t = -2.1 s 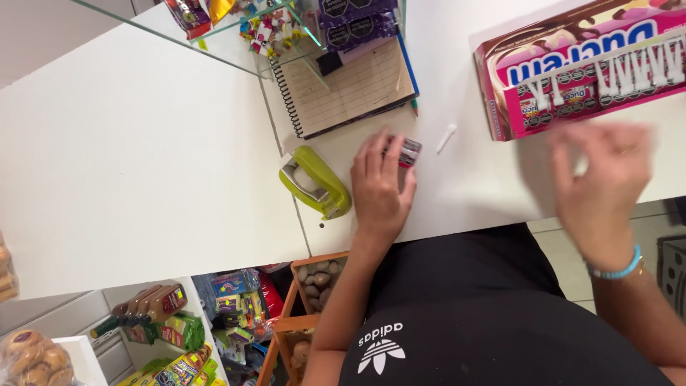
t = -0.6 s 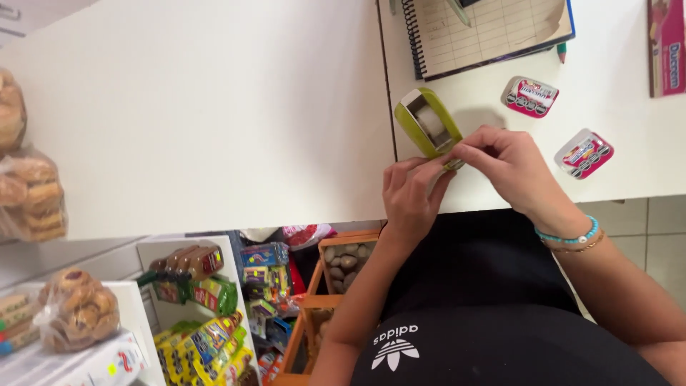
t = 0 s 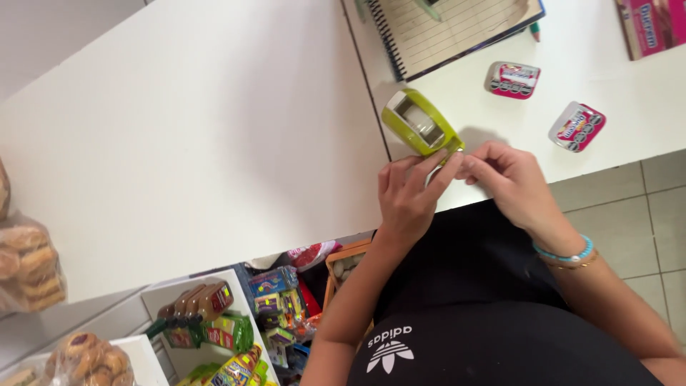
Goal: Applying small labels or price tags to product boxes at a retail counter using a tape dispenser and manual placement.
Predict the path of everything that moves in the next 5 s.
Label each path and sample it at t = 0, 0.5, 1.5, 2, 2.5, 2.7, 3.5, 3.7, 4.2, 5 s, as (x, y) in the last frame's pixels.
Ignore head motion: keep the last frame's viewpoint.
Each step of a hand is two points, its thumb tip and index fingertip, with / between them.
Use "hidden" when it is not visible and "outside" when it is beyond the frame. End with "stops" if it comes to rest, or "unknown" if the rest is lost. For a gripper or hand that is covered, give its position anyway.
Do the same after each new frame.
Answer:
small pink Ducrem tub: (577, 127) (577, 127) (577, 127) (577, 127) (577, 127) (577, 127) (591, 120) (594, 118) (606, 114) (630, 107)
tiny white plastic spoon: (433, 175) (494, 154) (640, 103) (610, 119) (611, 123) (608, 122) (606, 120) (607, 119) (608, 115) (625, 106)
piece of clear tape: (461, 163) (543, 163) hidden hidden hidden hidden hidden hidden hidden hidden
left hand: (447, 163)/(462, 156) (456, 167)/(472, 148) (621, 100)/(629, 104) (586, 128)/(596, 126) (592, 132)/(594, 121) (598, 139)/(590, 126) (581, 133)/(598, 122) (585, 131)/(597, 119) (587, 131)/(598, 112) (615, 129)/(603, 97)
right hand: (463, 159)/(461, 170) (553, 153)/(544, 160) (656, 110)/(665, 64) (623, 108)/(630, 72) (646, 112)/(641, 107) (630, 123)/(645, 80) (610, 121)/(618, 65) (608, 115)/(623, 55) (604, 119)/(634, 47) (645, 109)/(635, 92)

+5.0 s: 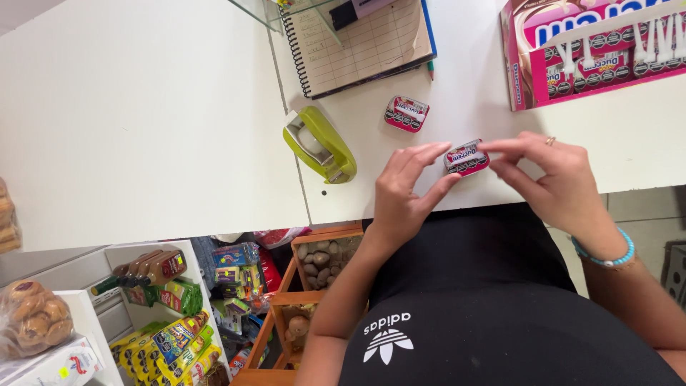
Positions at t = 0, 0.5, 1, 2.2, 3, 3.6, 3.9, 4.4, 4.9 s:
small pink Ducrem tub: (467, 159) (469, 157) (469, 157) (462, 162) (462, 158) (451, 155) (449, 166) (397, 94) (394, 98)
tiny white plastic spoon: (465, 157) hidden hidden hidden (459, 159) (455, 163) (452, 164) hidden hidden
piece of clear tape: hidden (481, 173) (467, 167) hidden hidden hidden hidden hidden hidden
left hand: (458, 176)/(447, 146) (472, 174)/(475, 172) (454, 184)/(458, 177) (456, 173)/(448, 161) (449, 165)/(453, 173) (457, 169)/(445, 173) (444, 173)/(438, 178) (436, 136)/(449, 125) (550, 166)/(554, 170)
right hand: (493, 161)/(483, 144) (488, 175)/(473, 162) (478, 180)/(472, 160) (486, 144)/(481, 150) (463, 139)/(482, 123) (453, 150)/(461, 156) (488, 172)/(491, 168) (610, 102)/(611, 95) (573, 49)/(584, 34)

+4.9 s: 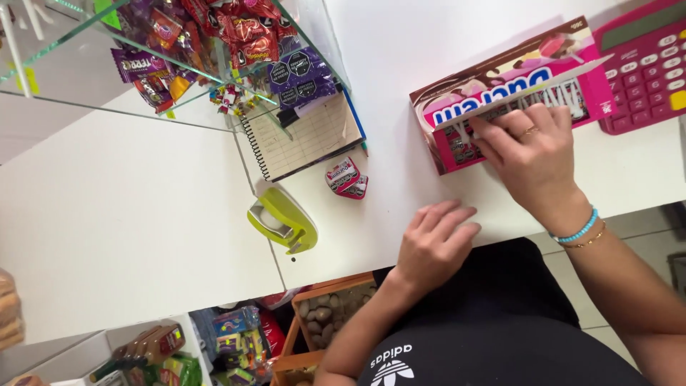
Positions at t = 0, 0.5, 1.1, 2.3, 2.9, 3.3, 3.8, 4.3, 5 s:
pink Ducrem display box: (511, 94) (515, 90) (514, 94) (498, 84) (497, 86) (491, 89) (486, 91) (496, 93) (528, 93)
small pink Ducrem tub: hidden hidden hidden hidden hidden hidden hidden (556, 141) (402, 219)
tiny white plastic spoon: hidden hidden (491, 145) (533, 192) (554, 175) (574, 126) (564, 140) (486, 179) (405, 220)
left hand: (469, 225)/(476, 227) (499, 162)/(483, 132) (503, 173)/(486, 141) (505, 114)/(501, 135) (517, 117)/(507, 133) (518, 118)/(501, 132) (543, 133)/(543, 127) (560, 127)/(548, 132) (375, 238)/(379, 236)
right hand: (470, 127)/(474, 116) (505, 119)/(508, 127) (502, 153)/(502, 156) (547, 198)/(548, 197) (568, 178)/(571, 176) (596, 133)/(593, 129) (584, 144)/(581, 140) (563, 167)/(564, 169) (412, 217)/(412, 214)

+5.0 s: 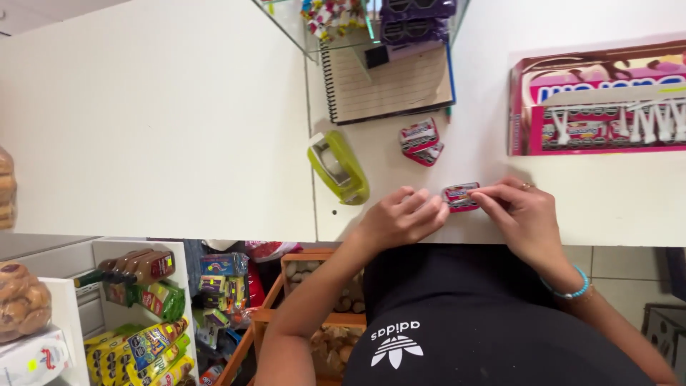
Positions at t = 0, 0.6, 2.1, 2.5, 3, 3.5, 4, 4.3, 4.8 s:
piece of clear tape: hidden hidden (362, 211) (404, 225) (459, 234) (477, 219) hidden hidden hidden
left hand: (440, 207)/(444, 206) (414, 240)/(419, 238) (346, 206)/(342, 191) (402, 232)/(391, 206) (454, 235)/(438, 219) (470, 235)/(444, 211) (461, 218)/(444, 189) (456, 217)/(454, 215) (442, 206)/(460, 203)
right hand: (477, 197)/(476, 194) (474, 182)/(476, 186) (368, 214)/(365, 219) (416, 233)/(403, 232) (491, 221)/(490, 196) (481, 221)/(484, 217) (467, 195)/(470, 193) (463, 199)/(462, 195) (460, 193)/(465, 193)

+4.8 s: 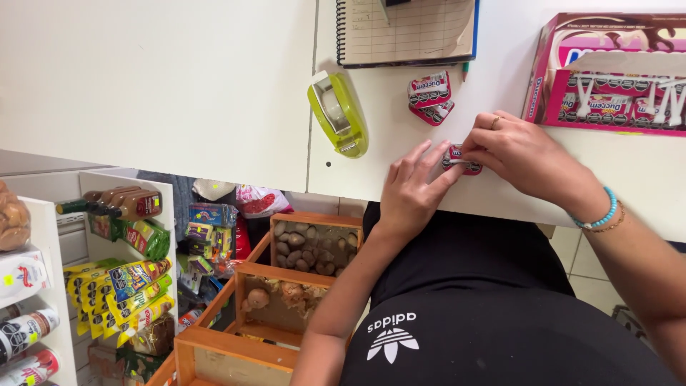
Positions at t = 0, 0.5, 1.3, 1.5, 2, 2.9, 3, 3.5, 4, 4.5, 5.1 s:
lime green tape dispenser: (338, 114) (338, 114) (338, 114) (338, 114) (338, 114) (340, 113) (341, 111) (338, 120) (342, 117) (350, 115) (350, 121)
small pink Ducrem tub: (461, 160) (460, 159) (463, 160) (464, 159) (460, 159) (467, 98) stops
tiny white plastic spoon: (459, 162) (459, 162) (459, 161) (465, 161) (465, 139) (465, 97) stops
left hand: (443, 166)/(463, 165) (446, 166)/(460, 165) (458, 170)/(461, 167) (458, 173)/(461, 168) (460, 173)/(460, 168) (363, 152)/(328, 136) (368, 156)/(331, 142) (370, 153)/(332, 157) (370, 151)/(359, 144) (364, 156)/(366, 143) (587, 135)/(596, 132)
right hand: (464, 156)/(469, 157) (460, 157)/(478, 152) (466, 156)/(471, 146) (472, 163)/(473, 154) (465, 167)/(467, 155) (411, 169)/(406, 159) (382, 145)/(382, 136) (353, 140)/(363, 143) (363, 149)/(370, 161) (372, 156)/(374, 165) (610, 200)/(611, 187)

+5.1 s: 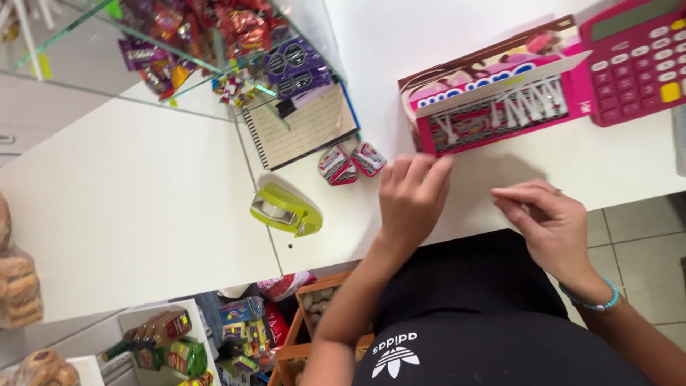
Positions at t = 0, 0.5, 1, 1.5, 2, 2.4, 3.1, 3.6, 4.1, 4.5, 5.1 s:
small pink Ducrem tub: hidden hidden hidden hidden hidden hidden hidden (404, 197) (395, 201) (401, 199) (393, 206)
tiny white plastic spoon: hidden hidden hidden hidden hidden (562, 105) (617, 176) (489, 202) (454, 204) (428, 205) (392, 207)
left hand: (443, 165)/(448, 161) (462, 113)/(469, 125) (449, 128)/(451, 139) (464, 106)/(468, 116) (481, 97)/(479, 120) (472, 95)/(467, 112) (476, 91)/(475, 102) (399, 209)/(405, 208) (420, 210)/(383, 184) (420, 211)/(388, 187) (417, 229)/(379, 199)
right hand: (498, 203)/(494, 193) (518, 135)/(559, 105) (495, 100)/(505, 69) (499, 102)/(522, 76) (509, 95)/(543, 78) (536, 92)/(605, 44) (617, 167)/outside (491, 203)/(539, 142) (407, 199)/(395, 148) (399, 193)/(398, 159) (446, 198)/(426, 176)

